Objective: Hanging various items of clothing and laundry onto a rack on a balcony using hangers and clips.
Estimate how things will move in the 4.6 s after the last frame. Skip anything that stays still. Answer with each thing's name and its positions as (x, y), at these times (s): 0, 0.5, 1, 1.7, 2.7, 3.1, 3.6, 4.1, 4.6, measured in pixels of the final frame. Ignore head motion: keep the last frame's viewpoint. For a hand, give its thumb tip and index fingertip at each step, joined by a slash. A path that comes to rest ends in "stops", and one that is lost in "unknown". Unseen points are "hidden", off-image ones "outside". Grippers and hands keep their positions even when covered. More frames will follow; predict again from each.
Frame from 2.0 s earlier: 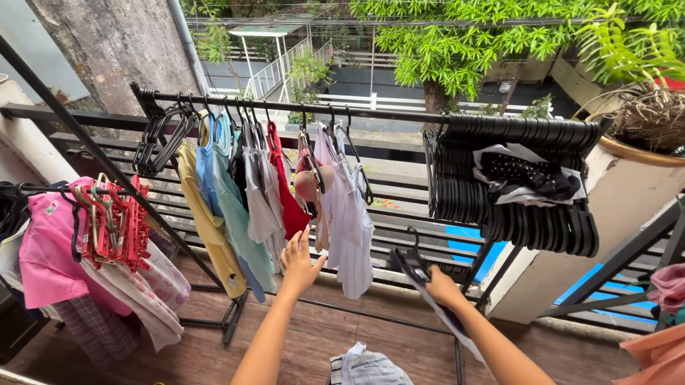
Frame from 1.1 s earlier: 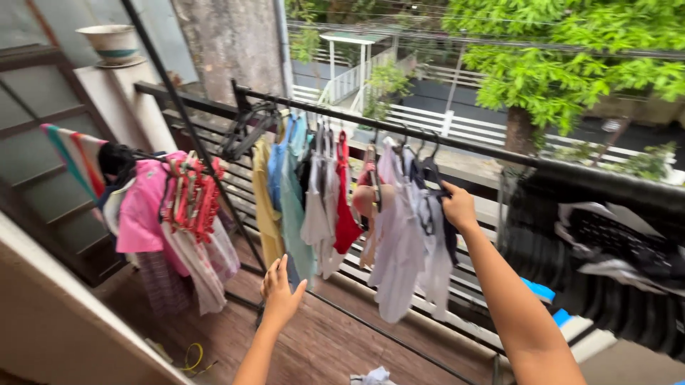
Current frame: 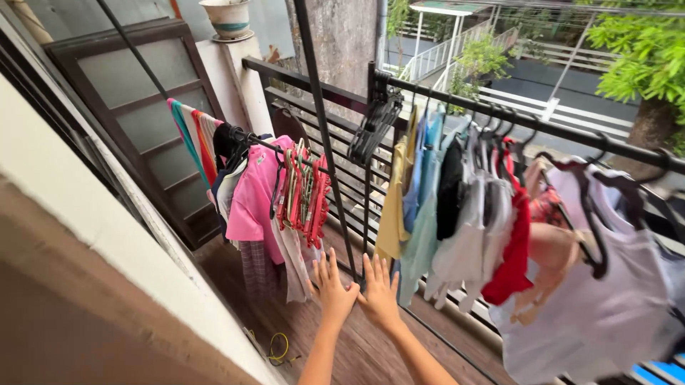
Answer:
red clip hanger: hidden (333, 186) (333, 186) (345, 183) (340, 195) (338, 192) (335, 192) (341, 197) (342, 197)
left hand: (353, 284)/(330, 250) (348, 234)/(329, 210) (339, 220)/(321, 206) (319, 216)/(309, 208) (337, 221)/(332, 221) (339, 209)/(334, 213) (333, 210)/(329, 212) (322, 210)/(319, 213) (325, 211)/(321, 213)
right hand: (352, 287)/(367, 255) (337, 231)/(354, 213) (325, 223)/(338, 208) (325, 213)/(327, 209) (336, 222)/(337, 213) (339, 209)/(336, 205) (335, 205)/(334, 205) (337, 209)/(338, 209) (335, 219)/(338, 221)

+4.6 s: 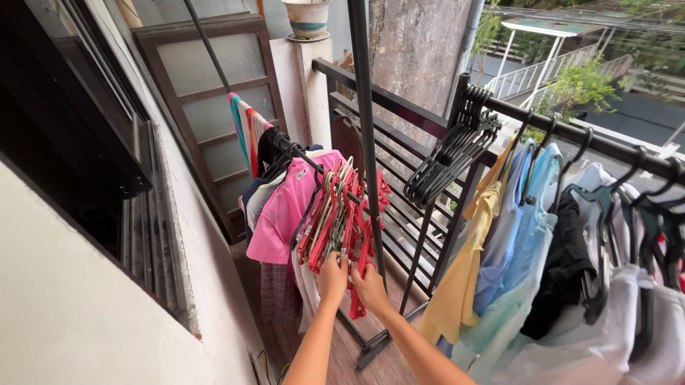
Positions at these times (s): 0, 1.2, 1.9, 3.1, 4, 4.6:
red clip hanger: (366, 248) (406, 375) outside outside stops
left hand: (345, 256)/(340, 255) (394, 342)/(372, 306) outside outside outside unknown
right hand: (355, 268)/(359, 270) outside outside outside unknown

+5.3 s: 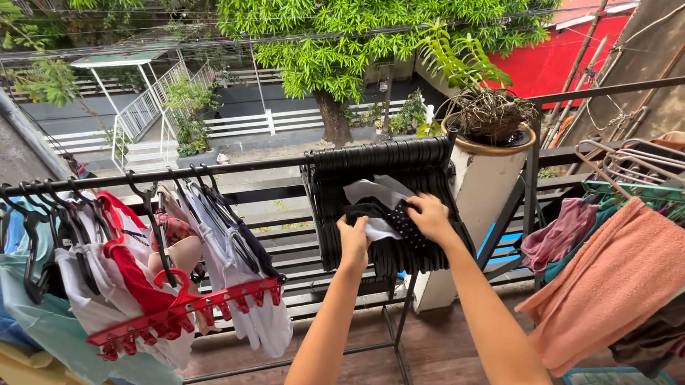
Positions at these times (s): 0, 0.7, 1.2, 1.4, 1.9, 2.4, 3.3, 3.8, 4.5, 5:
black polka-dot underwear: (404, 220) (349, 255) (291, 292) (267, 329) outside outside outside outside outside outside
bunch of black and white underwear: (372, 216) (357, 216) (257, 250) (181, 304) outside outside outside outside outside outside
left hand: (364, 216)/(352, 212) (339, 213)/(348, 212) (252, 253)/(247, 237) (202, 304)/(192, 288) outside outside outside outside/(99, 384) outside/(102, 379) (101, 381)/(106, 371)
right hand: (409, 209)/(409, 200) (357, 250)/(356, 243) (322, 255)/(315, 251) (269, 281)/(270, 284) (155, 375)/(162, 364) outside outside (115, 373)/(111, 367) (133, 354)/(145, 341) (123, 334)/(127, 332)

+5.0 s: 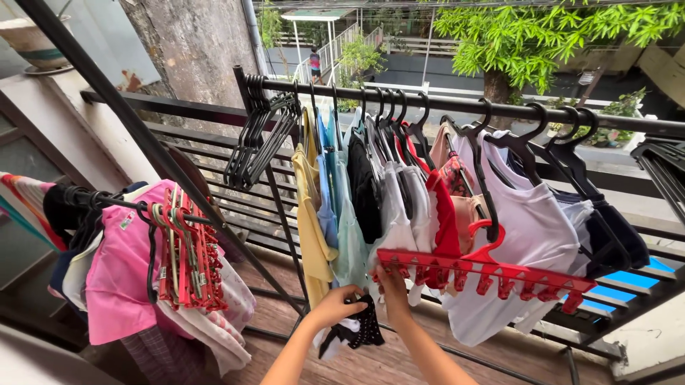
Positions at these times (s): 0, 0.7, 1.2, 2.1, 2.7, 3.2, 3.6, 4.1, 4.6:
black polka-dot underwear: (366, 324) (368, 318) (360, 312) (375, 293) (365, 300) stops
bunch of black and white underwear: (337, 335) (338, 326) (326, 308) (346, 325) (362, 318) (369, 313) (371, 317) (376, 324) (375, 327)
left hand: (364, 304)/(362, 296) (366, 301)/(365, 295) (359, 301)/(357, 294) (331, 281)/(344, 289) (337, 282)/(347, 282) (336, 293)/(337, 277) (346, 288)/(359, 283) (363, 298)/(371, 289) (379, 308)/(379, 294)
right hand: (380, 268)/(377, 267) (383, 281)/(379, 281) (379, 281)/(375, 281) (373, 299)/(386, 288) (385, 324)/(377, 334) (408, 306)/(403, 296) (370, 339)/(376, 312) (388, 297)/(383, 288) (387, 298)/(389, 291)

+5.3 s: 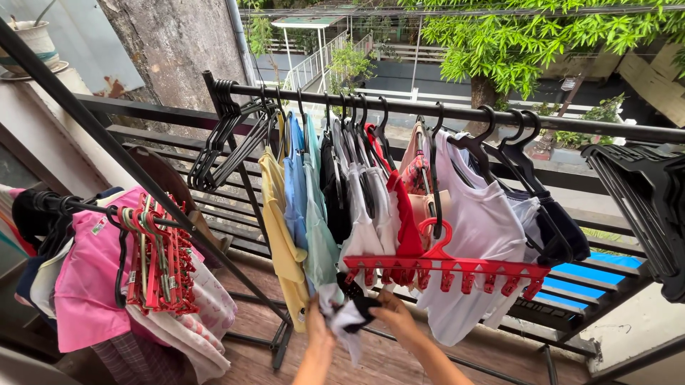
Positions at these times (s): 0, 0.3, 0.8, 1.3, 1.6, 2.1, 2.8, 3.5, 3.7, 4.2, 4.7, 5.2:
bunch of black and white underwear: (350, 315) (360, 329) (355, 315) (352, 311) (351, 310) (356, 312) (349, 308) (353, 319) (363, 323) (379, 311) (391, 319) (363, 307)
left hand: (315, 296)/(324, 293) (355, 309)/(355, 297) (361, 296)/(362, 295) (359, 292)/(358, 289) (357, 288)/(356, 286) (361, 292)/(359, 290) (358, 288)/(356, 284) (356, 279)/(356, 282) (368, 292)/(369, 289) (383, 330)/(382, 313) (368, 311)/(368, 308) (369, 294)/(374, 288)
right hand: (373, 309)/(376, 303) (371, 310)/(370, 305) (373, 278)/(374, 273) (371, 271)/(372, 271) (370, 272)/(370, 271) (374, 267)/(372, 267) (375, 268)/(376, 268) (379, 289)/(378, 318) (370, 306)/(370, 294) (388, 293)/(394, 277) (439, 312)/(449, 310) (398, 282)/(391, 274)

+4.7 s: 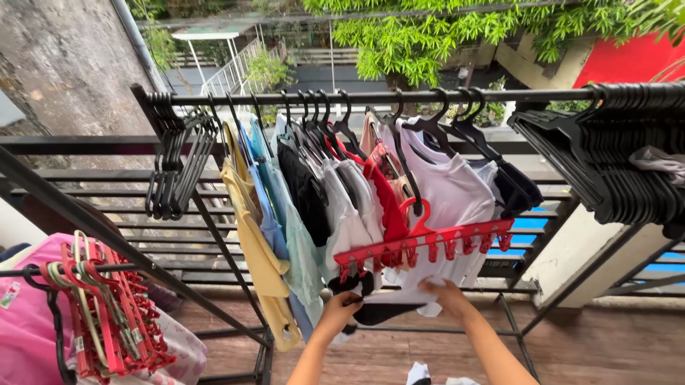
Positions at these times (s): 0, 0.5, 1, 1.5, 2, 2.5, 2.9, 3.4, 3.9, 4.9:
bunch of black and white underwear: (383, 304) (357, 300) (358, 314) (360, 305) (358, 308) (358, 309) (359, 309) (360, 303) (364, 299) (360, 290)
left hand: (361, 302)/(359, 300) (360, 286)/(362, 279) (365, 295)/(364, 290) (365, 280)/(363, 276) (364, 282)/(362, 276) (363, 277)/(358, 278) (365, 273)/(362, 273) (363, 271)/(353, 269) (360, 289)/(359, 273) (361, 275)/(361, 278)
right hand: (424, 284)/(432, 280) (385, 267)/(376, 261) (386, 258)/(383, 257) (384, 260)/(379, 258) (383, 262)/(381, 261) (382, 264)/(380, 263) (381, 265)/(379, 264) (376, 267)/(376, 271) (394, 259)/(388, 256) (367, 301)/(376, 278)

